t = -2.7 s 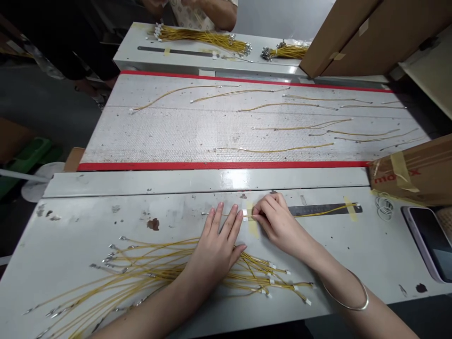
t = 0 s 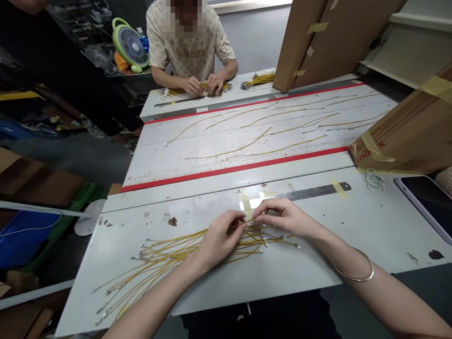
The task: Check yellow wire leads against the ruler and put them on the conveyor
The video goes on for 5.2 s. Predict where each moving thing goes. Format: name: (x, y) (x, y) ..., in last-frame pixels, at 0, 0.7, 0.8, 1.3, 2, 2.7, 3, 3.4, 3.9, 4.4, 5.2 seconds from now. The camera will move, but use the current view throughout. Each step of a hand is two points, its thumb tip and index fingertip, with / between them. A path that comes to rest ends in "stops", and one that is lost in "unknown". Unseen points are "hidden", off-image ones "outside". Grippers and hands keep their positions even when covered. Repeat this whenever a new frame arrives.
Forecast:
yellow wire lead: (222, 234) (293, 198) (293, 196) (282, 201) (276, 204) (276, 205) (275, 200) (274, 199) (275, 199) (274, 199) (285, 185)
left hand: (244, 223)/(247, 221) (231, 221)/(235, 222) (225, 214)/(232, 216) (241, 230)/(242, 205) (246, 232)/(242, 204) (251, 232)/(240, 207) (251, 233)/(240, 207) (252, 233)/(241, 207) (251, 233)/(241, 207) (251, 232)/(240, 207) (240, 230)/(232, 204)
right hand: (256, 219)/(254, 221) (355, 168)/(358, 180) (351, 170)/(350, 178) (346, 171)/(338, 175) (343, 182)/(341, 182) (336, 178)/(333, 172) (256, 198)/(256, 200) (248, 203)/(251, 208) (249, 201)/(251, 207) (249, 202)/(251, 208) (256, 181)/(260, 184)

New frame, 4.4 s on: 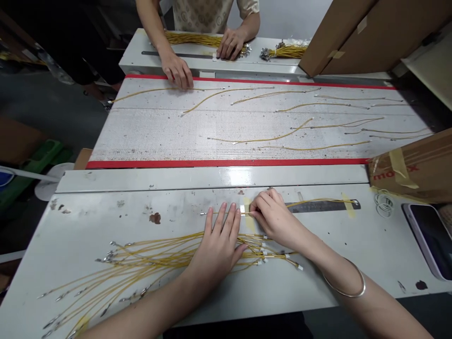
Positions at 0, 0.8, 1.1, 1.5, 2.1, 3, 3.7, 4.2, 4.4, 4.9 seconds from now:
yellow wire lead: (280, 207) (302, 199) (378, 88) (241, 130) (227, 132) (251, 132) stops
yellow wire lead: hidden hidden hidden hidden hidden (187, 275) (311, 220) (292, 210) stops
left hand: (249, 242)/(240, 211) (242, 248)/(242, 221) (238, 244)/(239, 217) (232, 248)/(245, 227) (240, 239)/(239, 234) (238, 250)/(244, 254) (216, 231)/(217, 229) (230, 236)/(235, 207) (234, 234)/(239, 205) (238, 234)/(247, 209)
right hand: (252, 209)/(253, 215) (273, 190)/(275, 194) outside (198, 127)/(199, 130) (197, 134)/(203, 135) (254, 275)/(242, 264) (400, 203)/(390, 224) (371, 202)/(364, 212) (366, 204)/(362, 206) (359, 205)/(356, 199)

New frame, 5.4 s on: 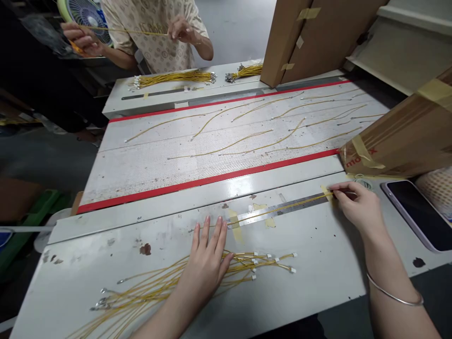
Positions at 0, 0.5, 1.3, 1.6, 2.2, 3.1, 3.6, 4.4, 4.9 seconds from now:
yellow wire lead: (265, 213) (263, 213) (266, 212) (266, 214) (284, 82) (217, 163) (216, 164) (234, 162) (234, 162)
yellow wire lead: hidden hidden hidden hidden hidden hidden hidden (211, 262) (263, 253)
left hand: (229, 248)/(228, 222) (228, 247)/(228, 222) (231, 249)/(227, 224) (231, 250)/(227, 224) (239, 284)/(240, 252) (232, 271)/(238, 252) (225, 264)/(227, 269) (218, 249)/(220, 241) (254, 261)/(259, 266)
right hand: (336, 192)/(331, 190) (249, 212)/(247, 214) (239, 217)/(240, 224) (239, 218)/(239, 225) (253, 26)/(252, 33) (194, 172)/(194, 176) (199, 174)/(196, 172) (275, 230)/(274, 229) (346, 195)/(338, 197)

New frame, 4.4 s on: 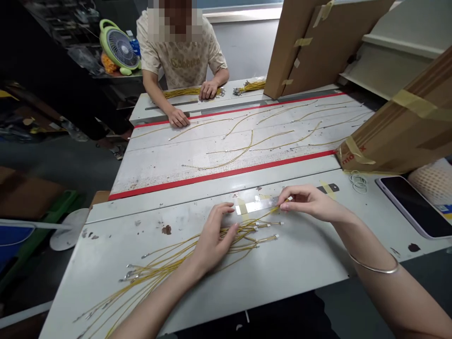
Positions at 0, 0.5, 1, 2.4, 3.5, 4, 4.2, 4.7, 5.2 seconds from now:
yellow wire lead: (226, 234) (262, 223) (287, 210) (276, 204) (271, 210) (281, 205) (265, 203) (281, 203) (275, 204)
left hand: (232, 223)/(234, 218) (263, 226)/(267, 234) (240, 236)/(244, 242) (244, 232)/(239, 204) (247, 232)/(237, 210) (248, 236)/(238, 211) (247, 238)/(236, 211) (245, 235)/(236, 210) (246, 234)/(237, 209)
right hand: (280, 206)/(279, 208) (334, 173)/(330, 178) (360, 164)/(350, 164) (333, 183)/(333, 179) (335, 185)/(332, 184) (248, 206)/(247, 207) (247, 219)/(245, 215) (242, 206)/(246, 211) (247, 203)/(248, 210)

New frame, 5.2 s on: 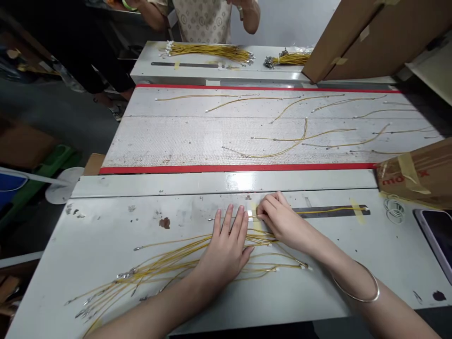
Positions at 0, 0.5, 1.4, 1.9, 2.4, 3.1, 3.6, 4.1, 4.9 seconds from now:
yellow wire lead: (290, 213) (291, 210) (226, 142) (239, 140) stops
yellow wire lead: hidden hidden hidden hidden (202, 254) (216, 271) (258, 240) (308, 221) (292, 213)
left hand: (255, 245)/(248, 214) (261, 257)/(260, 225) (252, 251)/(257, 237) (237, 244)/(239, 248) (245, 234)/(252, 236) (271, 254)/(275, 258) (240, 248)/(243, 252) (220, 221)/(232, 218) (248, 240)/(253, 214)
right hand: (262, 211)/(261, 219) (268, 201)/(270, 207) (197, 142)/(202, 140) (217, 206)/(223, 207) (266, 237)/(267, 237) (294, 255)/(282, 248) (373, 226)/(344, 217) (396, 201)/(388, 203) (373, 205)/(371, 202)

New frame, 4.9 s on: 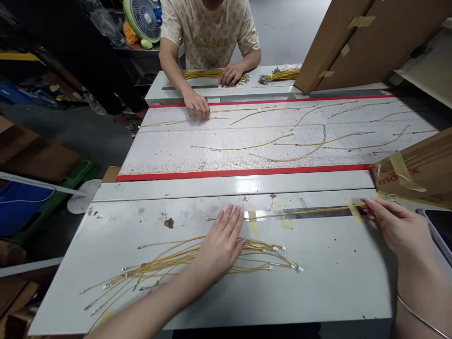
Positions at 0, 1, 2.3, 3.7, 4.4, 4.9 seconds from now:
yellow wire lead: (286, 213) (275, 213) (273, 212) (231, 164) (231, 165) (237, 166)
left hand: (244, 238)/(247, 212) (247, 239)/(247, 212) (251, 241)/(245, 215) (241, 255)/(250, 256) (239, 250)/(251, 245) (242, 245)/(253, 234)
right hand: (365, 203)/(366, 201) (359, 201)/(354, 200) (255, 213)/(257, 219) (214, 162)/(216, 167) (220, 167)/(218, 166) (271, 241)/(270, 239)

